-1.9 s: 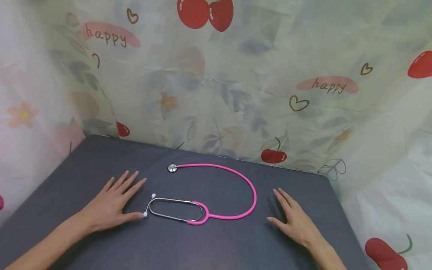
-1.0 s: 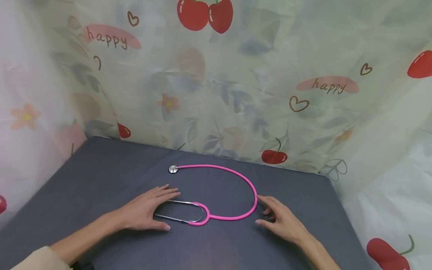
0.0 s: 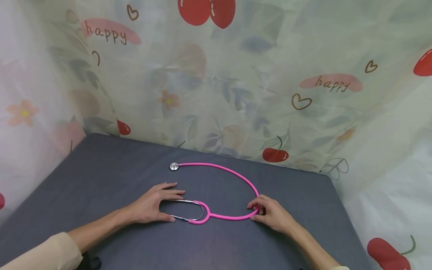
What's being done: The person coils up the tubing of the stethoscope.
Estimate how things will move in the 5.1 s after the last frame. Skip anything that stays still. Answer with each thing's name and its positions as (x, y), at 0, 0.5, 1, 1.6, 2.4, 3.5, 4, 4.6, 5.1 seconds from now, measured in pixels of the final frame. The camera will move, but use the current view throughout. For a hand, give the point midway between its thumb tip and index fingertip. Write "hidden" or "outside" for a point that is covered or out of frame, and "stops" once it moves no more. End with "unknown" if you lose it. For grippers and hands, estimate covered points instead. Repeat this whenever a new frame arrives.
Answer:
pink stethoscope: (209, 212) (209, 209) (208, 203) (212, 209) (222, 207) (219, 209) (217, 210) (211, 187) (208, 178)
left hand: (182, 205) (181, 201) (180, 198) (184, 201) (195, 201) (205, 206) (203, 208) (194, 189) (192, 180)
right hand: (248, 211) (251, 209) (250, 197) (245, 187) (230, 178) (211, 192) (215, 187) (226, 177) (222, 180)

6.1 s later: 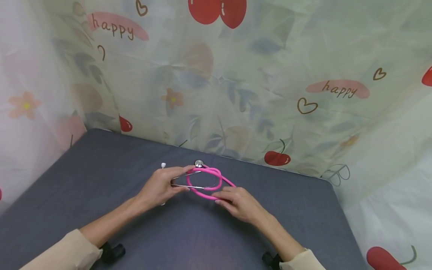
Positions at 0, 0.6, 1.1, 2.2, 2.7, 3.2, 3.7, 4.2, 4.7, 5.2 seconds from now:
pink stethoscope: (205, 178) (203, 183) (201, 189) (205, 200) (206, 201) (206, 201) (207, 206) (208, 206) (207, 201) (204, 184)
left hand: (192, 178) (194, 182) (196, 190) (197, 197) (198, 198) (201, 199) (200, 205) (201, 205) (198, 199) (193, 185)
right hand: (214, 198) (211, 199) (211, 193) (216, 184) (214, 173) (208, 169) (215, 170) (230, 157) (230, 156) (228, 167)

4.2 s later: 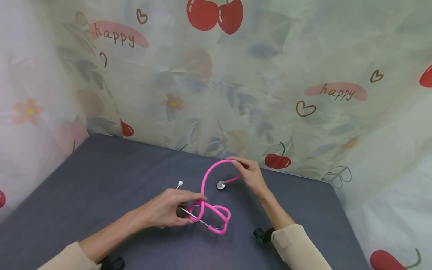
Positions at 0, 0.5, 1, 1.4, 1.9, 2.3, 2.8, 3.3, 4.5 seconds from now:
pink stethoscope: (208, 209) (207, 204) (204, 187) (203, 183) (200, 183) (201, 185) (201, 187) (201, 190) (192, 183)
left hand: (201, 208) (198, 202) (193, 188) (193, 184) (190, 183) (192, 184) (193, 186) (195, 188) (188, 183)
right hand: (230, 160) (230, 159) (228, 170) (226, 180) (219, 194) (216, 202) (211, 206) (208, 204) (209, 200)

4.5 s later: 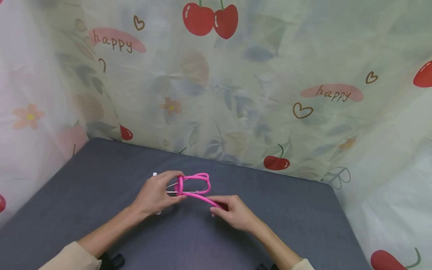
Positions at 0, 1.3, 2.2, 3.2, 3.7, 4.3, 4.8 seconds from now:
pink stethoscope: (191, 185) (194, 203) (196, 207) (197, 207) (194, 199) (192, 183) (188, 174)
left hand: (186, 185) (187, 200) (190, 205) (192, 203) (189, 197) (186, 183) (183, 174)
right hand: (208, 202) (226, 189) (220, 173) (208, 178) (207, 186) (208, 195) (206, 192)

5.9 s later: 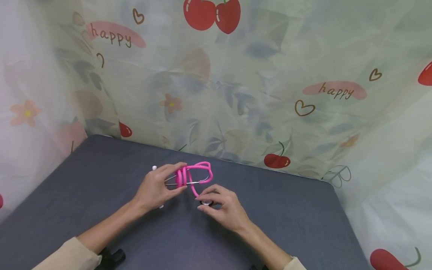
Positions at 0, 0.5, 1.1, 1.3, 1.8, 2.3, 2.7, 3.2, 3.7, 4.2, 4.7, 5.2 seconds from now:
pink stethoscope: (192, 175) (196, 180) (199, 182) (199, 180) (200, 182) (202, 185) (202, 186) stops
left hand: (188, 176) (192, 179) (194, 182) (193, 181) (195, 182) (196, 185) (197, 186) (197, 187) stops
right hand: (199, 201) (205, 193) (214, 187) (218, 183) (214, 178) (214, 178) (213, 180) (215, 178) (216, 180) (216, 180) (218, 180) (221, 179)

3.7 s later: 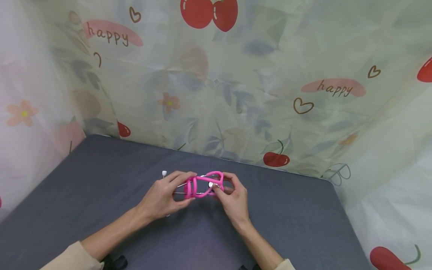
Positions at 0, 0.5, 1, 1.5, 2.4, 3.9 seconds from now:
right hand: (215, 179) (215, 179) (217, 179) (220, 178) (220, 180) (218, 190)

